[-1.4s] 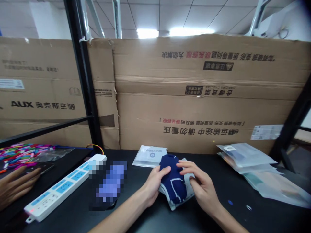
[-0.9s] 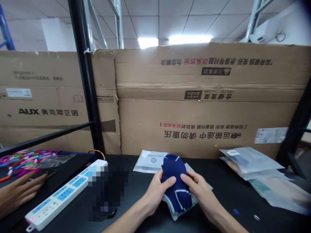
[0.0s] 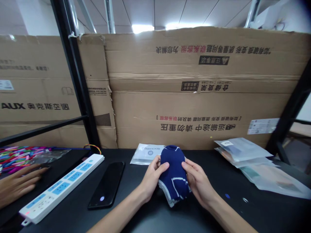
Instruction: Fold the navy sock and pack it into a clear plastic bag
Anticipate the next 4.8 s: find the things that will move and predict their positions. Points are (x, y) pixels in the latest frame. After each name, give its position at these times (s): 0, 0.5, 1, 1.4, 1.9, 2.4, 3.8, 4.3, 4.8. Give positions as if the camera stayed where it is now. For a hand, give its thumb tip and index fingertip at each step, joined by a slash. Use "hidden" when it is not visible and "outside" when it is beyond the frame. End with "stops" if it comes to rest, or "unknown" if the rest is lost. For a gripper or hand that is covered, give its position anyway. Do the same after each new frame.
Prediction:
navy sock with grey trim: (173, 175) (174, 172) (173, 171) (175, 172) (174, 172) (175, 172) (178, 176) (180, 173) (176, 183)
left hand: (169, 162)/(169, 160) (176, 172)/(172, 164) (175, 173)/(171, 166) (171, 167)/(173, 166) (177, 173)/(173, 169) (173, 169)/(172, 168) (175, 177)/(178, 169) (153, 161)/(152, 161) unknown
right hand: (183, 162)/(175, 159) (179, 165)/(177, 169) (177, 168)/(171, 171) (177, 169)/(174, 175) (178, 169)/(173, 173) (178, 169)/(171, 173) (179, 167)/(176, 157) (184, 162)/(179, 156) (178, 166)/(172, 160)

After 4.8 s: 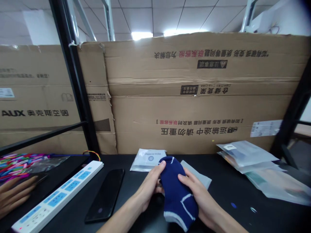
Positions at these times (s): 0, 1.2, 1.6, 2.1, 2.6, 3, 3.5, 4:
navy sock with grey trim: (178, 193) hidden (207, 216) (199, 215) (192, 202) (187, 206) (195, 198) (195, 207)
frosted clear plastic bag: (192, 179) (180, 182) (179, 171) (180, 170) (175, 174) (183, 177) (180, 174) (184, 178)

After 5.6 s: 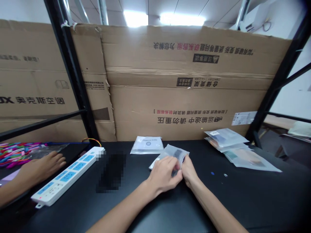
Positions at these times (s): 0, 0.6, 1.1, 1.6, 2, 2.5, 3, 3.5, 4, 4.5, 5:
navy sock with grey trim: (177, 162) (173, 164) (171, 158) (166, 157) (181, 158) (188, 156) (191, 155) (179, 151) (196, 161) hidden hidden
frosted clear plastic bag: (171, 158) (173, 156) (171, 156) (168, 154) (181, 155) (189, 154) (190, 154) (177, 151) (197, 161) (218, 160) (240, 159)
left hand: (179, 171)/(177, 170) (172, 174)/(173, 153) (157, 166)/(167, 155) (155, 158)/(161, 158) (168, 163)/(170, 151) (171, 161)/(172, 162) (169, 158)/(172, 158) (162, 149)/(163, 153) (179, 172)/(178, 170) (180, 179)/(181, 180) (123, 164)/(114, 151)
right hand: (173, 161)/(176, 153) (172, 157)/(172, 154) (179, 165)/(177, 154) (172, 158)/(171, 161) (192, 160)/(185, 158) (181, 168)/(176, 161) (174, 161)/(172, 159) (195, 157)/(192, 158) (212, 161)/(194, 153) unknown

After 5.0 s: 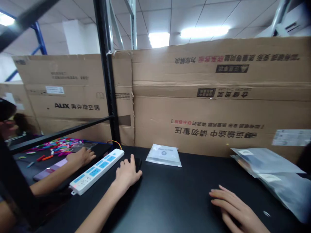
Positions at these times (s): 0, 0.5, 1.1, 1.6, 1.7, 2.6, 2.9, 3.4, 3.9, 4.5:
left hand: (140, 169)/(132, 155) (140, 168)/(131, 156) (123, 177)/(124, 163) (126, 165)/(126, 159) (125, 168)/(126, 159) (127, 173)/(130, 161) (127, 167)/(130, 159) (127, 166)/(129, 159) (126, 170)/(129, 161) (126, 165)/(129, 160)
right hand: (222, 212)/(211, 204) (169, 196)/(160, 195) (167, 194)/(158, 193) (166, 192)/(157, 188) (166, 192)/(156, 187) (137, 187)/(131, 175) (137, 186)/(132, 173) (138, 183)/(133, 173) (139, 179)/(134, 172) (143, 175)/(146, 182)

